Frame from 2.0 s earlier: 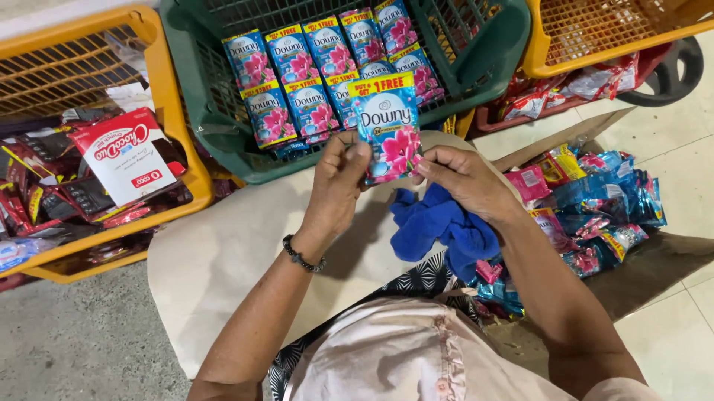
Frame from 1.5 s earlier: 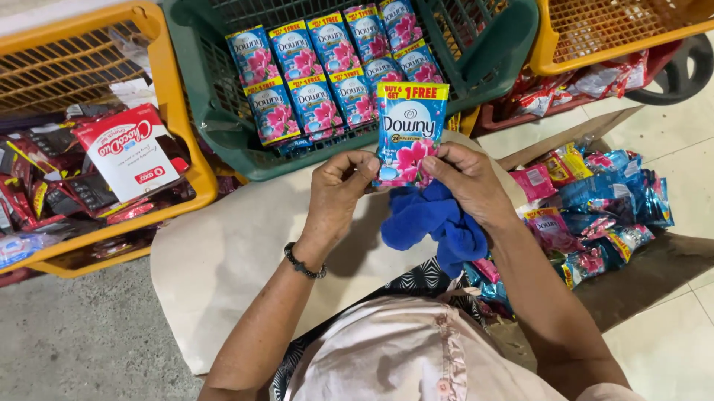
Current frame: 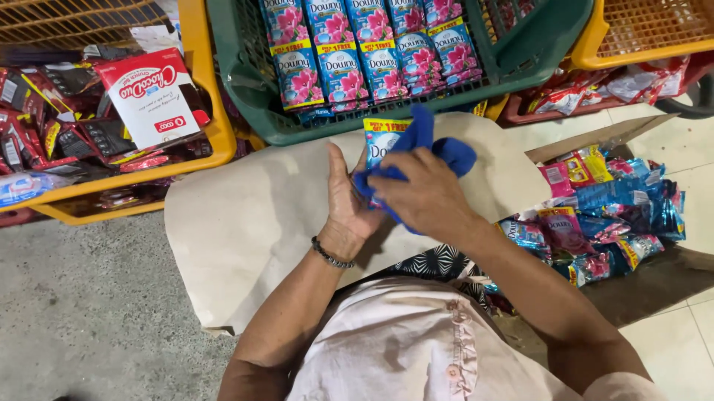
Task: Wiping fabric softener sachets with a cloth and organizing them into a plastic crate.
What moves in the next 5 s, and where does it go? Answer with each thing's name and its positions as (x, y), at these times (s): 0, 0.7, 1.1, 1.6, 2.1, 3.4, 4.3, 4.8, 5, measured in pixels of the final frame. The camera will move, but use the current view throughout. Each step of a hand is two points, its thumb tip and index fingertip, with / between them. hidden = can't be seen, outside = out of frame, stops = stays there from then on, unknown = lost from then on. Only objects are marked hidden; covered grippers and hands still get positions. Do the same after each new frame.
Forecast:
blue cloth: (424, 154) (431, 154) (433, 165) (409, 185) (433, 181) (535, 133) (476, 70) (470, 76) (468, 77)
flat stack of blue Downy sachets: (383, 156) (386, 194) (379, 179) (365, 167) (353, 150) (497, 14) outside stops
left hand: (325, 144)/(388, 136) (334, 145)/(403, 137) (349, 147)/(375, 119) (330, 141)/(354, 115) (309, 133)/(355, 114) (467, 21)/(465, 31) (435, 27)/(437, 24) (439, 31)/(442, 30) (435, 34)/(440, 24)
right hand: (383, 203)/(372, 187) (381, 188)/(372, 170) (419, 107)/(419, 91) (371, 233)/(357, 208) (409, 185)/(410, 169) (531, 60)/(524, 62) (469, 23)/(469, 22) (454, 27)/(466, 28) (454, 30)/(458, 38)

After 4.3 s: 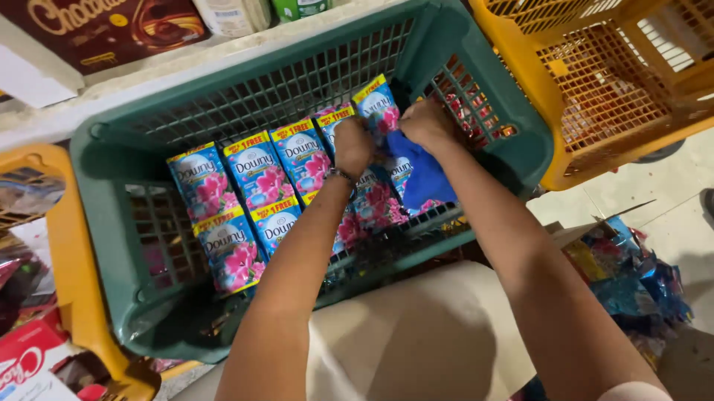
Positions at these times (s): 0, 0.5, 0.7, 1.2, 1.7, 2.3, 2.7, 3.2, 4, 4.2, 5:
blue cloth: (422, 173) (418, 172) (416, 171) (411, 172) (436, 172) (571, 280) outside outside outside (502, 398) outside
left hand: (365, 133)/(368, 127) (370, 142)/(373, 140) (367, 147)/(369, 134) (365, 145)/(368, 133) (368, 150)/(372, 130) (312, 223)/(305, 212) outside/(286, 385) outside outside outside outside
right hand: (402, 126)/(402, 123) (388, 126)/(401, 120) (389, 126)/(395, 130) (384, 127)/(395, 128) (410, 127)/(421, 130) (570, 199)/(544, 189) outside/(468, 391) outside/(623, 380) (537, 359)/(543, 352) (498, 350)/(496, 340) (544, 378)/(549, 372)

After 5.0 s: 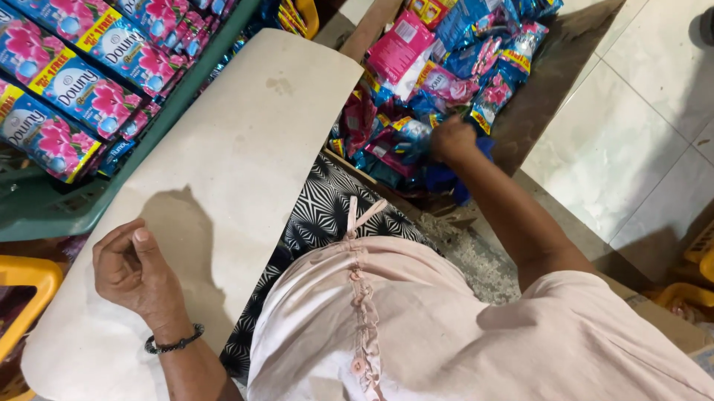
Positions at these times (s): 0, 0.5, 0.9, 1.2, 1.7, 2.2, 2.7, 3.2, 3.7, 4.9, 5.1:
blue cloth: (460, 173) (441, 154) (432, 147) (420, 145) (423, 146) (415, 161) (480, 163) (451, 153) (336, 207) (285, 281) (286, 278)
loose bunch of blue Downy sachets: hidden hidden hidden hidden hidden hidden (436, 104) (421, 19) (227, 162) (188, 245) (191, 242)
left hand: (141, 228)/(145, 232) (149, 223)/(151, 228) (151, 226)/(152, 232) (153, 222)/(154, 229) (152, 227)/(156, 233) (147, 227)/(152, 234) (145, 223)/(150, 228) (302, 271)/(261, 202) (252, 276)/(263, 256) (148, 257)/(157, 236) (146, 262)/(154, 242)
right hand: (442, 145)/(446, 139) (390, 169)/(388, 169) (375, 146)/(361, 125) (351, 162)/(343, 146) (360, 152)/(356, 139) (384, 140)/(387, 135) (463, 119)/(445, 110) (353, 72)/(329, 68) (254, 128)/(235, 127) (206, 248)/(194, 192) (207, 240)/(203, 188)

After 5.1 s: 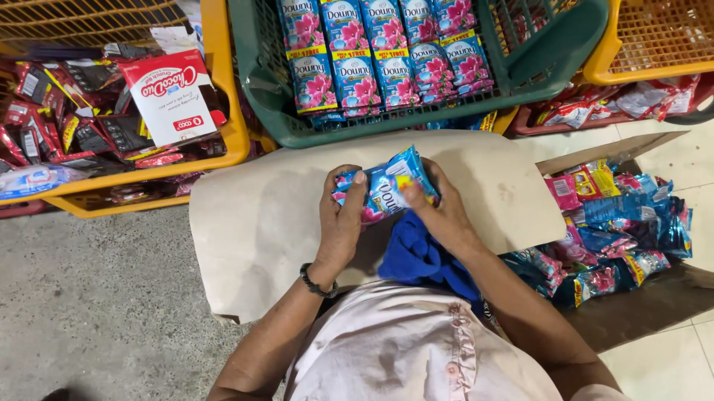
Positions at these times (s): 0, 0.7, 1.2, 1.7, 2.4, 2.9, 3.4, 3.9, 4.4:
blue cloth: (422, 256) (428, 256) (408, 193) (399, 197) (398, 205) (377, 236) (398, 210) (405, 264) (387, 209)
loose bunch of blue Downy sachets: (385, 187) (376, 223) (353, 199) (356, 205) (351, 180) (333, 201) (334, 189) (326, 158) (365, 121)
left hand: (359, 177)/(360, 172) (377, 216)/(392, 198) (337, 181)/(370, 176) (339, 178)/(372, 178) (349, 169)/(354, 148) (301, 170)/(339, 174) (289, 161)/(328, 154) (265, 138)/(295, 118) (328, 121)/(319, 116)
right hand: (406, 191)/(412, 163) (399, 189)/(391, 182) (362, 238)/(366, 205) (377, 196)/(381, 177) (397, 173)/(397, 144) (375, 228)/(376, 201) (408, 190)/(397, 181) (409, 232)/(405, 230) (391, 156)/(400, 111)

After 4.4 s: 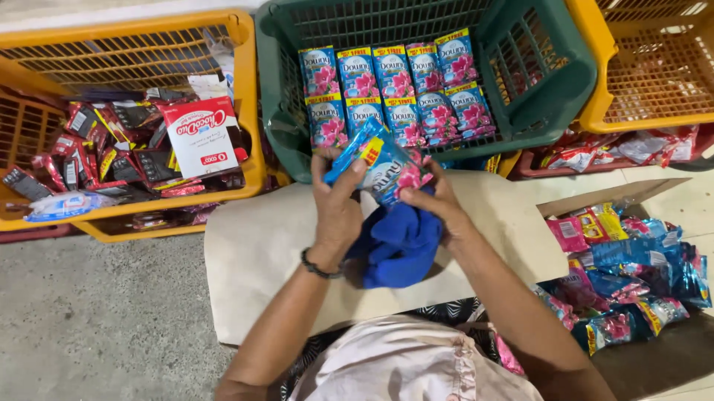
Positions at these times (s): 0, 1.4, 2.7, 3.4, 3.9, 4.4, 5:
blue cloth: (398, 243) (412, 190) (425, 188) (422, 187) (422, 182) (419, 183) (411, 181)
loose bunch of blue Downy sachets: (382, 163) (351, 152) (369, 153) (368, 155) (365, 149) (352, 151) (348, 148)
left hand: (349, 161)/(341, 157) (325, 160)/(343, 137) (365, 165)/(360, 133) (361, 164)/(360, 147) (349, 158)/(352, 138) (322, 142)/(335, 141) (322, 140)/(329, 142)
right hand: (404, 194)/(413, 155) (372, 160)/(362, 137) (393, 165)/(392, 162) (388, 168)/(380, 149) (388, 160)/(384, 148) (373, 153)/(374, 145) (366, 144)/(365, 131)

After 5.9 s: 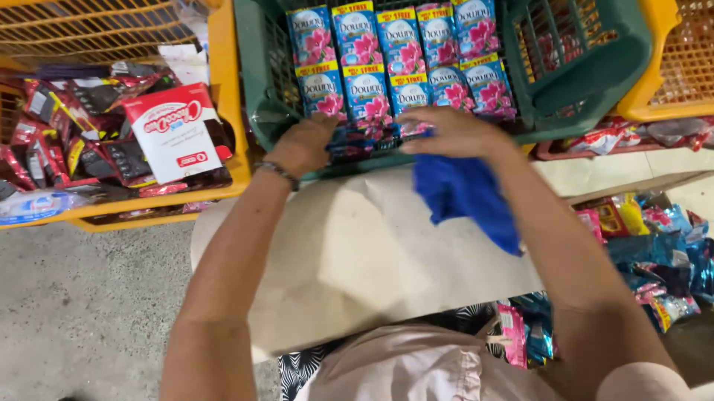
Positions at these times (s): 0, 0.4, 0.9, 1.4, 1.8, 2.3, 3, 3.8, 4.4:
blue cloth: (466, 198) (416, 181) (416, 156) (402, 177) (412, 211) (598, 305) (575, 339) (567, 307) (652, 298)
loose bunch of blue Downy sachets: (355, 145) (357, 138) (350, 114) (347, 146) (334, 167) (611, 240) (498, 274) (498, 274) hidden
blue and pink Downy sachet: hidden hidden hidden hidden hidden hidden (546, 278) (546, 259) (572, 260)
left hand: (328, 154)/(335, 129) (328, 152)/(334, 130) (333, 107)/(319, 79) (337, 110)/(311, 108) (314, 151)/(329, 109) (344, 226)/(330, 188) (320, 195)/(312, 186) (377, 185)/(374, 173) (571, 273)/(584, 256)
right hand: (407, 155)/(398, 122) (370, 161)/(366, 120) (385, 86)/(389, 73) (367, 128)/(385, 141) (395, 171)/(385, 124) (626, 261)/(629, 244) (563, 301)/(568, 297) (566, 266)/(571, 262) (622, 263)/(614, 247)

